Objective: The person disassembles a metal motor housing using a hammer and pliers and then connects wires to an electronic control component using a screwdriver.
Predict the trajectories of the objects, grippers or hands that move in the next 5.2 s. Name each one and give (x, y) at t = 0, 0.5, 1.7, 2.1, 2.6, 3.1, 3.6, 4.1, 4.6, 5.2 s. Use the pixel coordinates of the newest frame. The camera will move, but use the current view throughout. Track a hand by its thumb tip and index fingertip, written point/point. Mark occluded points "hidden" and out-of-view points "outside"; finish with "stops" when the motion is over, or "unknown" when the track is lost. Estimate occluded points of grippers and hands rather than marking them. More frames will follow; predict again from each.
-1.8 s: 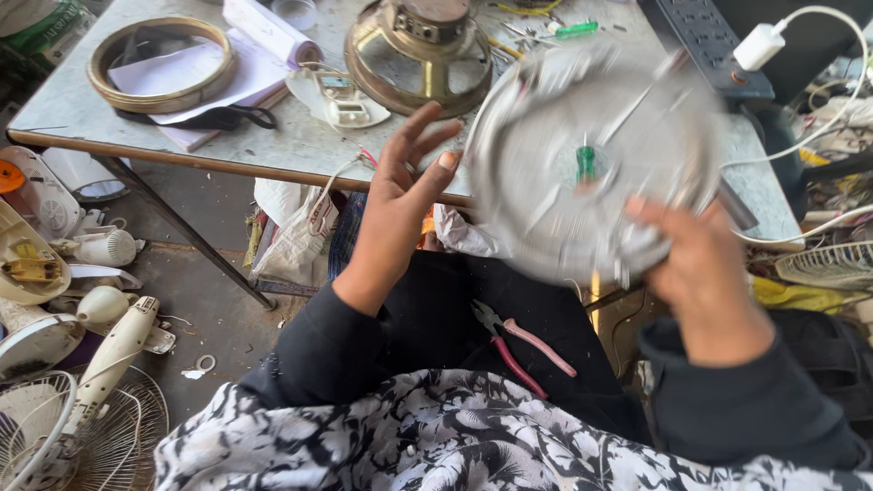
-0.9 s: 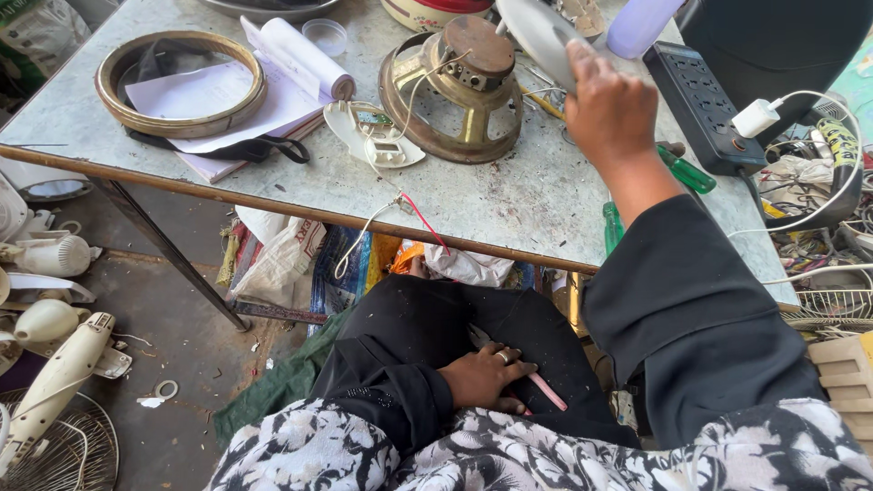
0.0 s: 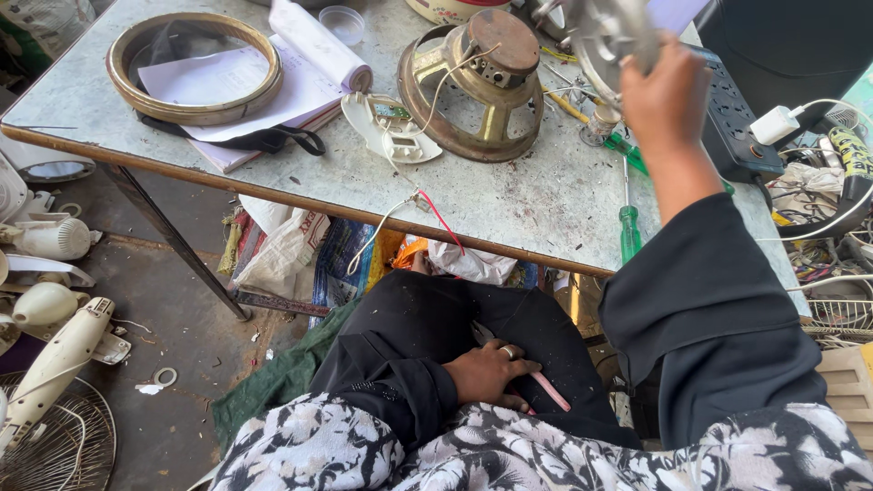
round silver metal plate: (611, 41) (702, 115) (640, 336) (609, 324) (548, 281) (523, 272) (498, 272) (492, 266) (481, 272) (483, 278)
pink and red handled pliers: (532, 375) (532, 375) hidden hidden (526, 378) (510, 361) (548, 355) (612, 350) (717, 349) (772, 398)
left hand: (524, 412)/(539, 367) (521, 411)/(532, 369) (538, 347)/(543, 339) (575, 345)/(581, 321) (518, 312)/(520, 285) (491, 310)/(490, 273) (454, 285)/(460, 265) (454, 282)/(451, 262) (446, 290)/(443, 273) (459, 292)/(455, 284)
right hand: (633, 61)/(644, 38) (729, 170)/(746, 132) (688, 366)/(672, 324) (659, 365)/(632, 317) (522, 359)/(518, 337) (504, 370)/(504, 344) (561, 366)/(540, 345) (618, 392)/(611, 351) (667, 345)/(680, 318) (682, 378)/(693, 364)

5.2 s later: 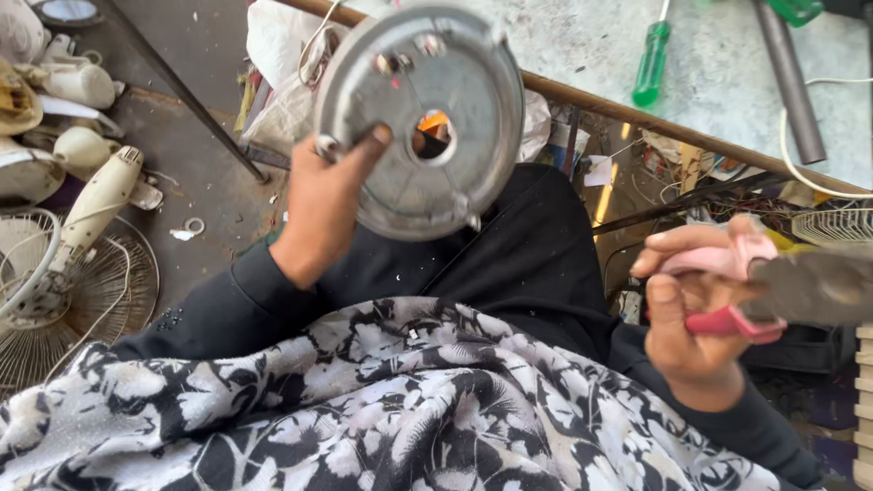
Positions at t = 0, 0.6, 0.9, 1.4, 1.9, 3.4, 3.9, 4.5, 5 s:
round silver metal plate: (423, 123) (460, 194) (457, 185) (455, 193) (452, 203) hidden outside outside outside
pink and red handled pliers: (757, 289) (749, 269) (695, 241) (559, 221) (544, 221) (537, 280) (512, 270) (514, 265) (520, 259)
left hand: (386, 136)/(389, 130) (431, 186)/(431, 177) (426, 182)/(429, 172) (425, 191)/(426, 177) (422, 193)/(424, 181) unknown
right hand: (654, 265)/(674, 248) (590, 248)/(623, 180) (589, 251)/(610, 192) (566, 244)/(567, 204) (565, 251)/(577, 199) (543, 304)/(539, 243) (528, 301)/(525, 241) (528, 294)/(522, 238) (531, 288)/(524, 237)

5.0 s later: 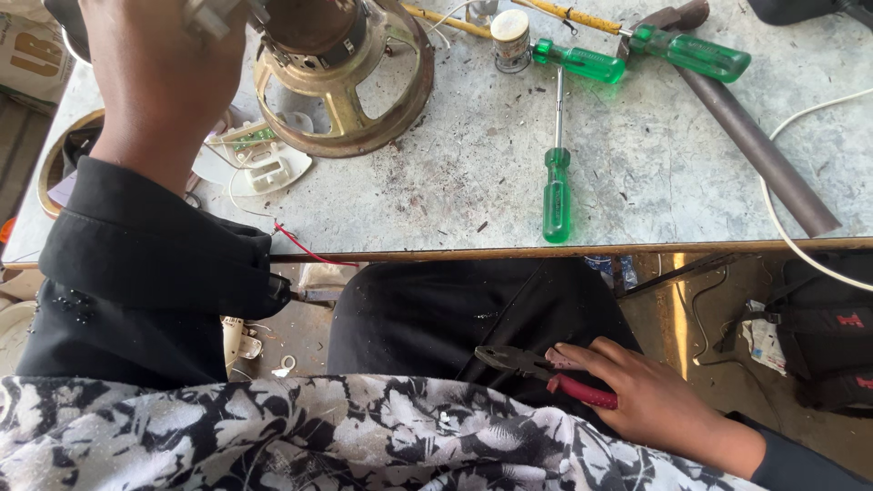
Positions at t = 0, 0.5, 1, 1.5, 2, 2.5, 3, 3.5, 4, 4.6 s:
round silver metal plate: (225, 14) (214, 6) outside (224, 4) (211, 3) (224, 8) (213, 3) outside outside outside

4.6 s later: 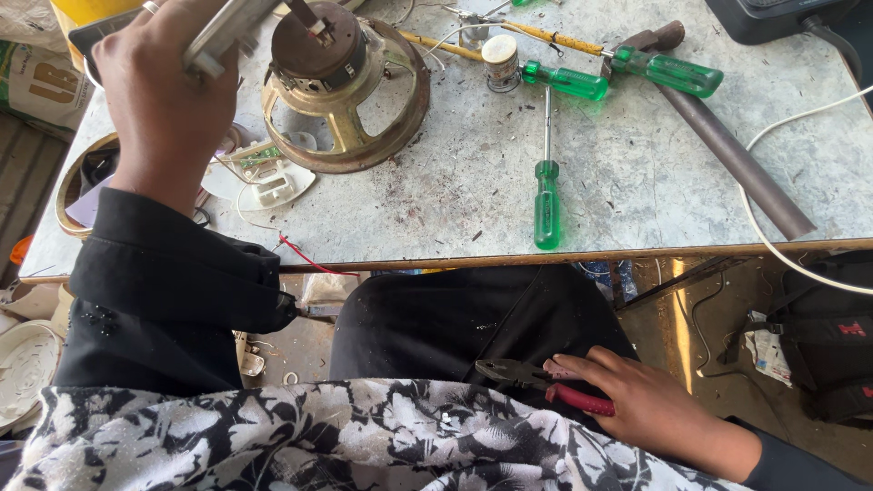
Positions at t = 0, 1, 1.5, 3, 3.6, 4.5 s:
round silver metal plate: (232, 27) (234, 35) (265, 39) (238, 32) (262, 58) (421, 357)
pink and red handled pliers: (550, 383) (551, 383) (549, 383) (547, 381) (546, 380) (605, 407)
left hand: (211, 54)/(220, 12) (187, 62)/(218, 12) (208, 68)/(243, 15) (168, 42)/(137, 22) (196, 61)/(186, 41) (324, 322)/(385, 306)
right hand: (574, 410)/(546, 360) (580, 412)/(548, 360) (581, 411)/(546, 360) (574, 404)/(543, 356) (578, 406)/(545, 353) (612, 408)/(589, 352)

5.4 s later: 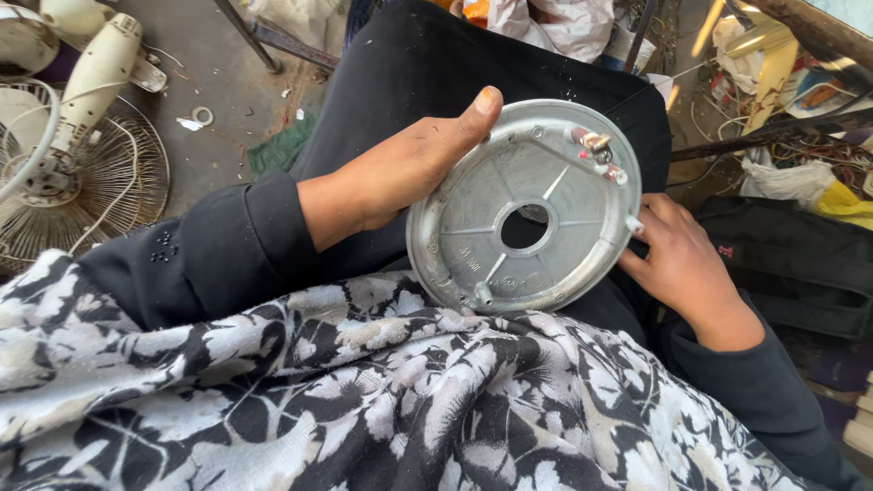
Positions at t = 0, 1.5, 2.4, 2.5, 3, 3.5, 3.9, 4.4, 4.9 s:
round silver metal plate: (525, 211) (437, 155) (485, 88) (501, 54) outside outside outside outside outside
claw hammer: hidden hidden outside outside outside outside (774, 68) outside (780, 132)
left hand: (489, 93)/(522, 153) (399, 79)/(434, 105) (431, 96)/(437, 43) (435, 65)/(443, 5) outside outside outside outside outside
right hand: (617, 253)/(622, 215) outside outside outside outside (872, 124)/outside (783, 155)/outside (857, 194)/outside (756, 228)/(822, 150)

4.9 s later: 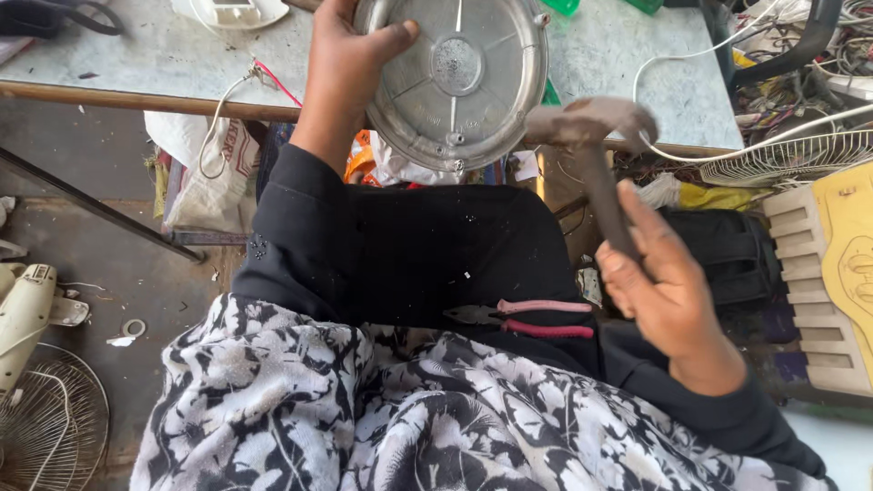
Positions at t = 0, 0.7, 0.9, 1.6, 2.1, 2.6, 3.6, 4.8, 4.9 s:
round silver metal plate: (454, 65) (455, 67) (453, 84) (446, 76) (444, 88) (448, 92) outside outside outside
claw hammer: (603, 191) (663, 243) (511, 252) (571, 161) (563, 169) (560, 167) (625, 164) (557, 182) (555, 181)
left hand: (411, 34)/outside (410, 28)/outside (414, 30)/outside (396, 23)/outside (388, 44)/(383, 8) (385, 109)/(358, 38) (338, 22)/outside outside outside
right hand: (613, 269)/(627, 202) (569, 271)/(582, 222) (531, 283)/(527, 234) (573, 218)/(589, 160) (563, 222)/(578, 166) (560, 224)/(576, 168) (599, 218)/(643, 160) (553, 237)/(572, 181) (553, 238)/(572, 182)

